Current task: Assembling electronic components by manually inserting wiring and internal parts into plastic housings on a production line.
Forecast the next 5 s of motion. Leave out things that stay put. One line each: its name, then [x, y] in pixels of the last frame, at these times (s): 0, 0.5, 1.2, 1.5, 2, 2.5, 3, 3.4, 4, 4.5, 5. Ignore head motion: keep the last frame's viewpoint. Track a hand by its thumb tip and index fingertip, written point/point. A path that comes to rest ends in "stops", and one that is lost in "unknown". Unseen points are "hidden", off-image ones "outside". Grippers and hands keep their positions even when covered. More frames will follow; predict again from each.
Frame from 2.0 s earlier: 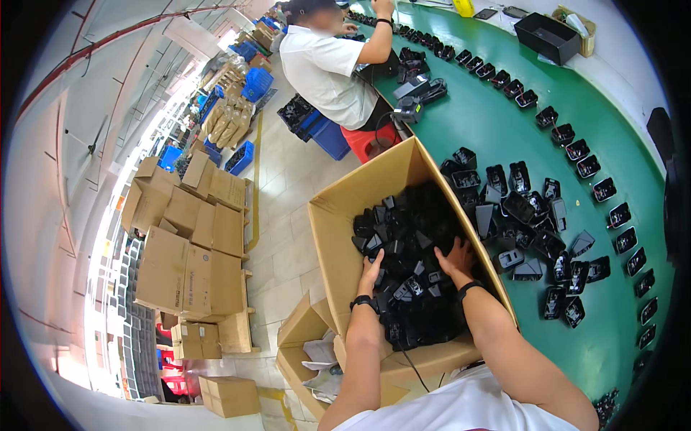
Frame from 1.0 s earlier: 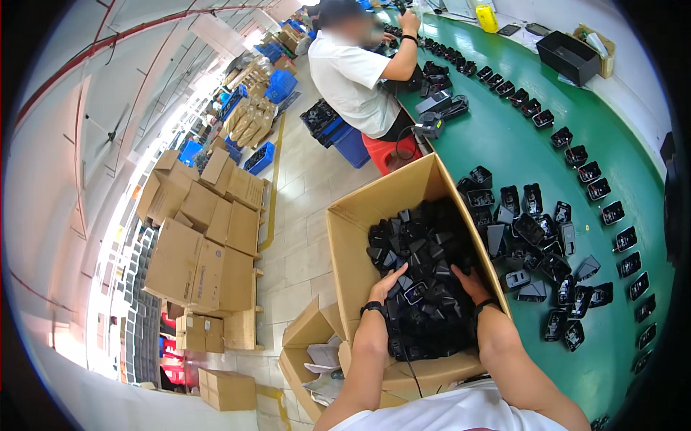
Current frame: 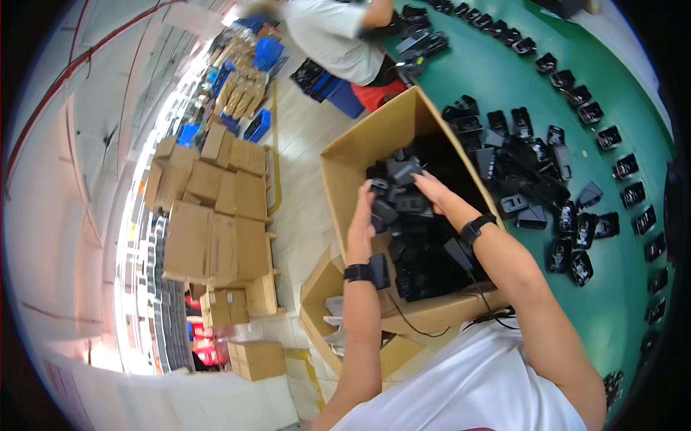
bunch of black plastic housings: [397, 194] [488, 100] [510, 132] [515, 130] hidden hidden hidden hidden hidden hidden hidden
left hand: [365, 181]/[382, 186] [442, 73]/[455, 80] [492, 110]/[475, 96] [481, 104]/[480, 97] [475, 105]/[479, 95] [470, 107]/[471, 102] [413, 232]/[399, 232] [419, 230]/[400, 233] [431, 228]/[413, 232] [434, 221]/[423, 229] [435, 224]/[433, 226]
right hand: [408, 167]/[403, 175] [497, 71]/[492, 76] [540, 170]/[541, 129] [548, 168]/[550, 143] [516, 151]/[510, 116] [492, 124]/[484, 104] [438, 201]/[443, 195] [464, 220]/[482, 215] [460, 215]/[477, 211] [460, 209]/[466, 211] [460, 211]/[461, 213]

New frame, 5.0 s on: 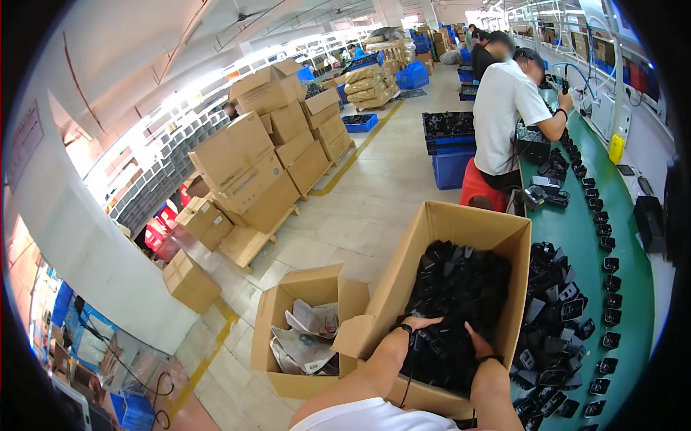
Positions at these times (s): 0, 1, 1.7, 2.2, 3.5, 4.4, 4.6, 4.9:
bunch of black plastic housings: [443, 340] [445, 321] [557, 252] [568, 279] hidden hidden hidden hidden
black plastic housing: hidden hidden hidden hidden hidden [588, 274] [617, 301] hidden
left hand: [436, 318]/[429, 316] [434, 296]/[439, 309] [547, 229]/[554, 231] [566, 275]/[553, 252] [535, 274]/[544, 262] [584, 285]/[588, 264] [608, 308]/[621, 291] unknown
right hand: [461, 321]/[457, 323] [449, 297]/[441, 308] [573, 237]/[565, 240] [575, 284]/[585, 274] [585, 360]/[596, 340] unknown

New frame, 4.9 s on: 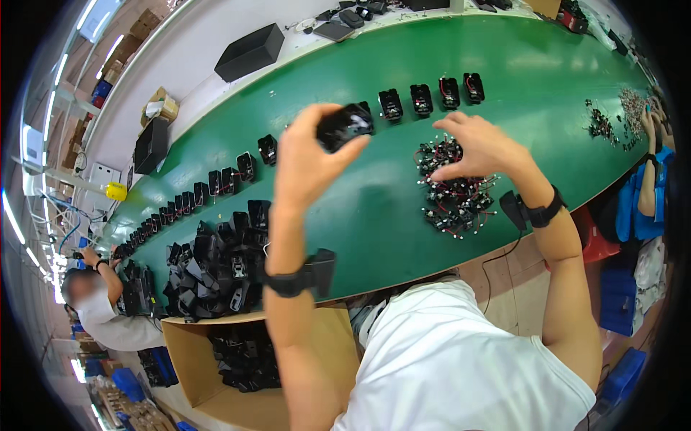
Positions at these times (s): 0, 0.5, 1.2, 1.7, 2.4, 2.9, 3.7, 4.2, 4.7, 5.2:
black plastic housing: [344, 126] [355, 157] [386, 235] [342, 235] [332, 241] [351, 240] [345, 173] [353, 176] [352, 184] [352, 183]
pile of small wired components: [455, 189] [410, 200] [401, 195] stops
small circuit board with red wire: hidden hidden hidden hidden hidden [425, 215] [397, 154] [367, 170] stops
left hand: [357, 146]/[335, 118] [372, 164]/[354, 146] [393, 240]/[379, 214] [358, 236]/[336, 214] [357, 239]/[315, 227] [374, 241]/[338, 223] [361, 187]/[339, 152] [369, 191]/[351, 156] [376, 189]/[362, 168] [376, 183]/[355, 163]
right hand: [441, 173]/[441, 127] [422, 202]/[411, 161] [447, 168]/[438, 156] [482, 188]/[473, 164] [448, 233]/[427, 212] [418, 225]/[423, 202] [388, 164]/[394, 145] [381, 171]/[359, 160] [383, 161]/[371, 153] [381, 171]/[371, 159]

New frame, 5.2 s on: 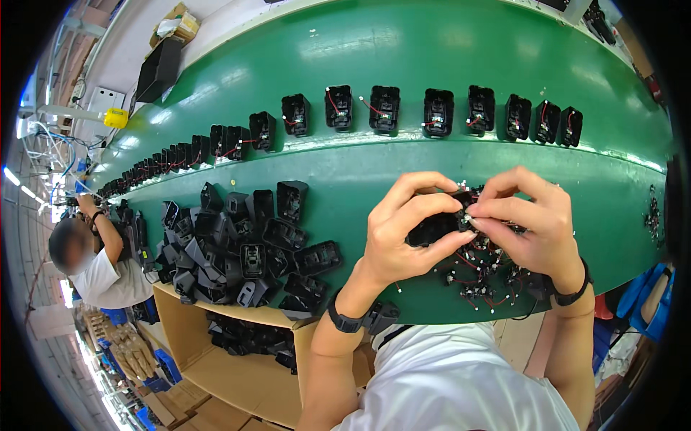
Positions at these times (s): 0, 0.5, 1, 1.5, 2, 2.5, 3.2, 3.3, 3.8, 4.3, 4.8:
black plastic housing: [438, 223] [438, 215] [461, 217] [445, 204] [456, 220] [454, 224] [454, 226] [454, 223] [513, 183] [587, 124] [587, 123]
black plastic housing: [292, 200] [292, 200] [292, 200] [292, 200] [292, 200] [292, 200] [292, 200] [292, 200] [292, 200] [309, 196] [362, 193]
small circuit board with red wire: [469, 218] [481, 214] [471, 201] [453, 201] hidden hidden hidden hidden hidden hidden hidden
left hand: [466, 232]/[455, 201] [463, 242]/[452, 186] [459, 212]/[460, 188] [458, 219]/[431, 162] [462, 233]/[441, 156] [465, 220]/[437, 195] [449, 207]/[442, 187] [441, 202]/[434, 173] [326, 192]/[286, 166] [310, 196]/[300, 165] [359, 160]/[352, 158]
right hand: [480, 222]/[479, 209] [490, 215]/[496, 209] [481, 205]/[492, 203] [479, 225]/[481, 184] [482, 263]/[474, 227] [481, 241]/[463, 225] [477, 229]/[444, 223] [477, 233]/[442, 221] [529, 219]/[525, 187] [591, 148]/[595, 136] [585, 177]/[585, 156]

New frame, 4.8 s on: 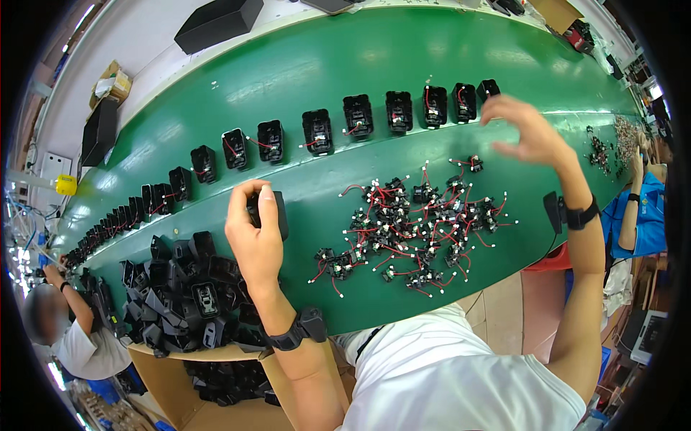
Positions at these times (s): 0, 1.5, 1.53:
black plastic housing: [270, 215] [299, 220] [283, 226]
small circuit board with red wire: hidden [418, 153] [399, 162]
left hand: [267, 189]/[263, 189] [374, 220]/[350, 140] [361, 226]/[333, 149]
right hand: [500, 141]/[494, 122] [452, 170]/[446, 146] [431, 178]/[422, 153]

